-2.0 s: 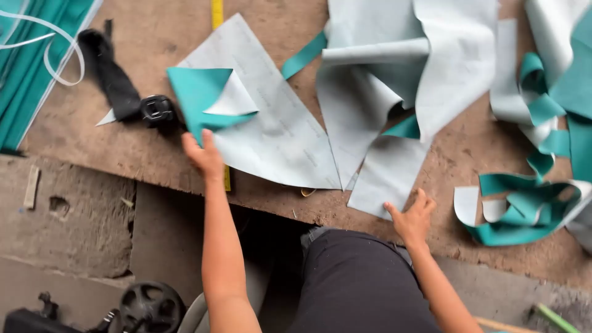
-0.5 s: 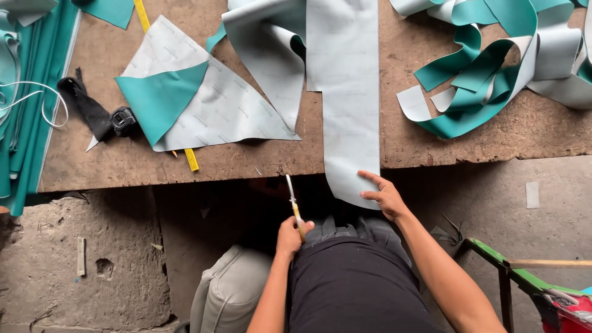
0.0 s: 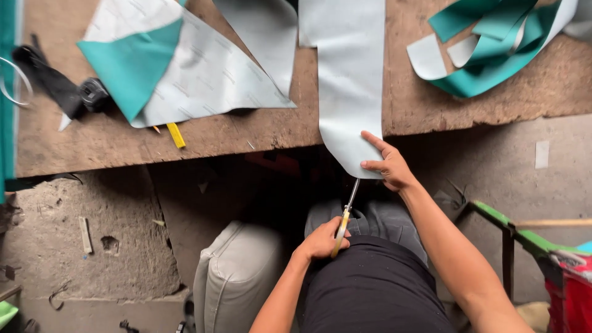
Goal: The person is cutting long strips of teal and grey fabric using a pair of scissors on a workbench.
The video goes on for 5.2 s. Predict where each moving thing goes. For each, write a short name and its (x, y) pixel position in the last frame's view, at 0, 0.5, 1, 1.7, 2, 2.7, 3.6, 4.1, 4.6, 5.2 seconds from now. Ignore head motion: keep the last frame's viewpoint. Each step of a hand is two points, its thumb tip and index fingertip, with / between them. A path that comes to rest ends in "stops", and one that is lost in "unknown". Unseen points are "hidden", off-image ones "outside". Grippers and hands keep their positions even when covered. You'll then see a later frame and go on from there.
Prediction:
gold-handled scissors: (346, 216) (352, 208) (351, 205) (352, 205) (350, 201) (349, 199) (348, 194) stops
wide grey-backed fabric strip: (350, 79) (351, 117) (350, 120) (350, 123) (348, 119) (348, 118) (349, 110) (348, 108) (350, 101) (349, 99)
left hand: (348, 247)/(349, 225) (359, 231)/(357, 217) (358, 227)/(356, 212) (358, 226)/(357, 215) (356, 223)/(356, 212) (356, 219)/(355, 209) stops
right hand: (360, 166)/(365, 133) (357, 177)/(364, 150) (356, 177)/(367, 150) (356, 179)/(368, 152) (354, 181)/(365, 153) (354, 179)/(361, 153) (355, 174)/(359, 149) (355, 180)/(358, 149) (354, 174)/(357, 146) (357, 169)/(362, 143)

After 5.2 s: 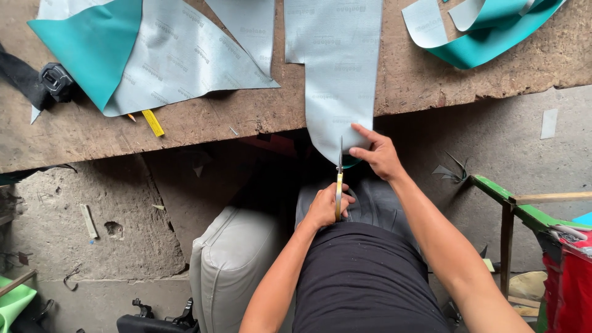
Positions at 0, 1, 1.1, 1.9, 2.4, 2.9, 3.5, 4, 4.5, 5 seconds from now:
gold-handled scissors: (339, 179) (340, 175) (341, 175) (341, 171) (341, 169) (343, 167) stops
wide grey-backed fabric strip: (339, 74) (336, 67) (337, 69) (337, 63) (337, 61) (341, 58) (341, 56) stops
left hand: (345, 202)/(348, 190) (345, 201)/(348, 190) (346, 201)/(349, 189) (344, 197)/(347, 185) (345, 196)/(347, 183) stops

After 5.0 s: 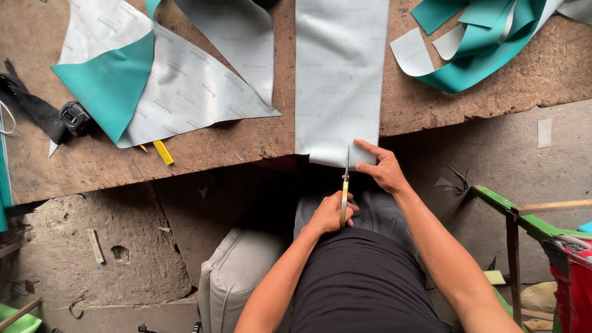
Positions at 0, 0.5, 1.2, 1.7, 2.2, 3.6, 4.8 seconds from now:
gold-handled scissors: (346, 185) (346, 182) (346, 185) (346, 183) (345, 181) (348, 178) (351, 170)
wide grey-backed fabric strip: (339, 81) (342, 79) (341, 79) (343, 76) (341, 80) (350, 80) (355, 70)
left hand: (349, 212)/(351, 200) (349, 208)/(351, 196) (350, 210)/(351, 199) (351, 210)/(352, 199) (349, 207)/(352, 196) (349, 203)/(352, 191) (353, 197)/(355, 184)
right hand: (354, 168)/(357, 140) (353, 164)/(357, 137) (354, 156)/(359, 130) (356, 159)/(361, 133) (354, 154)/(359, 130) (357, 160)/(363, 131) (358, 151)/(365, 121)

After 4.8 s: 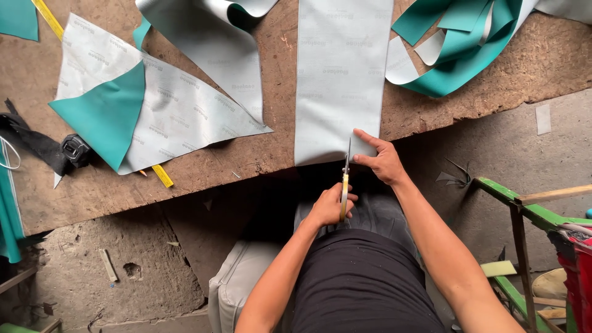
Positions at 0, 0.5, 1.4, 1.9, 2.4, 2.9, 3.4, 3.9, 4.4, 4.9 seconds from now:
gold-handled scissors: (346, 179) (345, 176) (344, 172) (342, 167) (342, 162) (343, 153) (349, 153) (353, 141) (357, 125) (355, 117)
left hand: (350, 205)/(352, 192) (349, 203)/(351, 189) (347, 198)/(349, 188) (345, 193)/(347, 184) (345, 189)/(347, 182) (345, 180)/(348, 170) (351, 178)/(355, 169) (359, 165)/(361, 157) (362, 150)/(363, 141) (365, 140)/(363, 135)
right hand: (351, 160)/(355, 130) (351, 156)/(356, 128) (353, 146)/(360, 124) (350, 152)/(358, 124) (351, 155)/(362, 121) (352, 132)/(361, 99) (359, 132)/(368, 96) (365, 114)/(373, 79) (368, 112)/(377, 73) (372, 91)/(379, 58)

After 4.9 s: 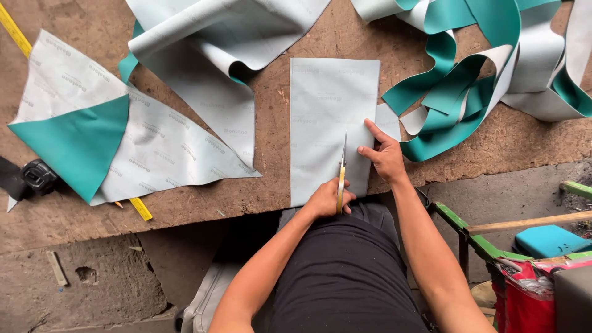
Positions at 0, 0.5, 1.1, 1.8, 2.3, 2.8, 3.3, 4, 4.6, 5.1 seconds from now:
gold-handled scissors: (342, 171) (344, 159) (344, 148) (344, 134) (344, 124) (344, 116) (345, 102) (342, 85) (272, 142) (265, 134)
wide grey-backed fabric strip: (332, 130) (331, 130) (328, 129) (327, 129) (326, 128) (326, 126) (319, 124) (310, 122) (314, 129) (314, 129)
narrow teal and grey fabric strip: hidden hidden hidden hidden hidden hidden hidden (354, 153) (355, 133) (525, 11)
left hand: (351, 197)/(348, 187) (350, 185)/(348, 173) (350, 176)/(351, 166) (350, 162)/(350, 153) (351, 150)/(351, 142) (351, 141)/(351, 136) (354, 128)/(353, 124) (347, 112)/(348, 108) (287, 159)/(276, 161) (280, 151)/(276, 156)
right hand: (359, 149)/(368, 119) (358, 152)/(368, 120) (359, 150)/(369, 119) (365, 124)/(370, 95) (364, 125)/(370, 96) (365, 125)/(372, 96) (365, 127)/(372, 99) (364, 125)/(371, 95) (357, 146)/(354, 119) outside

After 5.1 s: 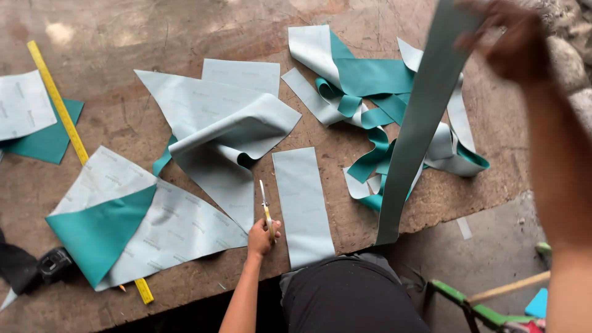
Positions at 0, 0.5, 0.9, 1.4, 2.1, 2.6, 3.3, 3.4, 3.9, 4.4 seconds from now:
gold-handled scissors: (266, 211) (266, 212) (268, 212) (269, 216) (268, 218) (277, 224) (287, 242) (262, 250) (191, 31) (280, 236)
wide grey-backed fabric strip: (302, 206) (302, 206) (302, 206) (302, 206) (302, 206) (302, 206) (319, 212) (303, 222) (252, 96) (297, 142)
narrow teal and grey fabric strip: (421, 116) (411, 121) (404, 125) (390, 105) stops
broad curled teal and grey fabric offcut: (347, 68) (347, 68) (347, 68) (347, 68) (341, 24) (317, 90) stops
left hand: (280, 224)/(277, 230) (281, 220)/(277, 229) (283, 221)/(276, 231) (284, 224)/(274, 232) (283, 227)/(275, 236) (290, 237)/(284, 239) (296, 257)/(285, 256) (276, 264)/(266, 262) (199, 60)/(177, 41) (295, 253)/(290, 253)

